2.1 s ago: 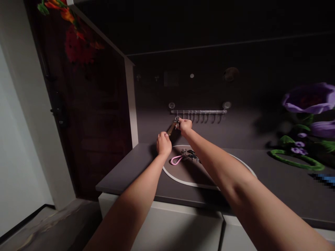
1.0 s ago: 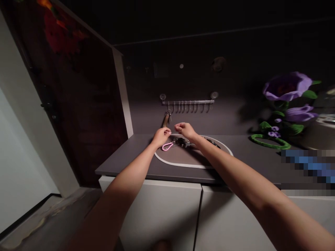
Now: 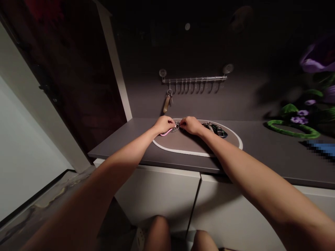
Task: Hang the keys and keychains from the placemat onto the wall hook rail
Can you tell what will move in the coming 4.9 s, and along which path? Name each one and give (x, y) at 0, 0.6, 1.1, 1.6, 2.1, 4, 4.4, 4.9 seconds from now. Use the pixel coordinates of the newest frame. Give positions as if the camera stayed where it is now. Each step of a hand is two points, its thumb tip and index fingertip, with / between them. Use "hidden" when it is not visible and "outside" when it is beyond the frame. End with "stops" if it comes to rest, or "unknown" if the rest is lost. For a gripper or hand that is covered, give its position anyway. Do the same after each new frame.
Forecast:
keychain with pink loop: (167, 132) (167, 128) (170, 124) (171, 124) (173, 122) (173, 102) stops
left hand: (175, 125)/(175, 126) (174, 119)/(174, 121) (173, 111)/(172, 114) (173, 110)/(171, 113) (174, 110)/(172, 111) (169, 113)/(171, 115) (170, 114)/(172, 116) (174, 121)/(175, 121)
right hand: (182, 126)/(179, 126) (181, 125)/(178, 123) (177, 117)/(176, 115) (175, 114)/(176, 114) (176, 110)/(178, 112) (178, 94)/(178, 95) (179, 99)/(180, 97) (182, 113)/(182, 111)

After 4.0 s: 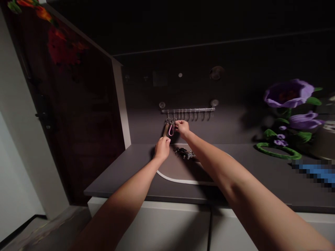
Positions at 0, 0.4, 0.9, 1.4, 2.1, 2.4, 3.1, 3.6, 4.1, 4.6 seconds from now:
silver keys on a ring: hidden (177, 152) (177, 152) (177, 152) (176, 152) (175, 152) (179, 146) (179, 143) (179, 143) (180, 141)
left hand: (168, 140)/(171, 142) (170, 141)/(171, 142) (174, 147)/(175, 147) (174, 148)/(173, 150) (177, 149)/(174, 150) (176, 149)/(174, 150) (177, 143)/(177, 144) (178, 138)/(177, 141) (178, 137)/(177, 138) (180, 135)/(178, 136)
right hand: (175, 122)/(175, 123) (176, 127)/(177, 125) (181, 140)/(181, 138) (185, 150)/(182, 150) (185, 151)/(181, 150) (185, 151)/(181, 150) (181, 146)/(179, 142) (182, 143)/(180, 143) (182, 141)/(179, 139) (181, 137)/(181, 138)

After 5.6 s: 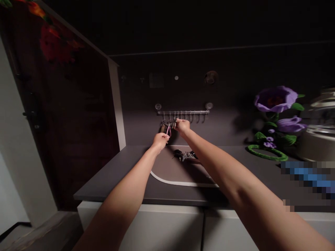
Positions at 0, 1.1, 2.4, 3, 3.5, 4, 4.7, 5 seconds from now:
black-headed key on a ring: hidden hidden (178, 155) (177, 154) (178, 147) (178, 145) (181, 136) (180, 125)
left hand: (169, 137)/(170, 138) (169, 140)/(170, 141) (176, 156)/(177, 156) (177, 149)/(177, 150) (177, 143)/(176, 144) (179, 142)/(177, 143) (177, 138)/(177, 137) (176, 140)/(177, 140)
right hand: (176, 119)/(176, 120) (178, 124)/(177, 124) (182, 154)/(179, 154) (181, 152)/(178, 152) (179, 145)/(178, 145) (180, 143)/(179, 144) (181, 132)/(182, 134) (181, 121)/(180, 123)

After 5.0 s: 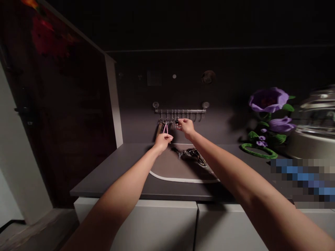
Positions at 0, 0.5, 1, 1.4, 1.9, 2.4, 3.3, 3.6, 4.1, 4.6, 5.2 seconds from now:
bunch of dark keys: hidden hidden hidden hidden hidden (174, 150) (173, 149) (174, 148) (173, 144) (175, 142) (177, 140)
left hand: (173, 138)/(174, 138) (172, 138)/(173, 138) (171, 139)/(172, 139) (170, 139)/(171, 139) (170, 144)/(172, 144) (172, 150)/(173, 147) (170, 145)/(171, 147) (171, 143)/(173, 146) (171, 140)/(173, 141) (172, 138)/(173, 138) (174, 140)/(175, 141)
right hand: (178, 119)/(177, 121) (177, 117)/(176, 119) (177, 120)/(176, 121) (177, 121)/(177, 122) (178, 133)/(176, 134) (180, 148)/(178, 148) (180, 148)/(178, 149) (179, 147)/(176, 147) (177, 144)/(175, 144) (178, 140)/(177, 140) (180, 137)/(179, 138)

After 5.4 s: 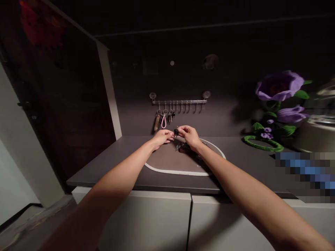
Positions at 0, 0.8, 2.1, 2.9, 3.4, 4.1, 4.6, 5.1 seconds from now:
bunch of dark keys: (176, 132) (179, 117) (178, 116) stops
left hand: (173, 133)/(174, 135) (172, 136)/(174, 138) (171, 136)/(173, 137) (175, 138)/(176, 139) (177, 141)/(177, 141) (179, 144)/(178, 145) (177, 144)/(177, 145) (178, 140)/(178, 141)
right hand: (177, 128)/(178, 130) (180, 113)/(181, 115) (179, 114)/(178, 113) (183, 123)/(182, 122) (186, 140)/(184, 141) (184, 143)/(183, 143) stops

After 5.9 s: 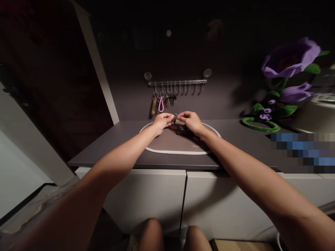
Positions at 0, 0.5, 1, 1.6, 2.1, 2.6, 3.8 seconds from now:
small metal keys on a ring: (175, 119) (176, 121) (178, 116) (182, 98) stops
right hand: (178, 117)/(177, 118) (177, 117)/(178, 118) (179, 113)/(181, 114) (183, 93)/(183, 93) (182, 92)/(182, 92) (182, 97)/(183, 95) (190, 108)/(189, 106)

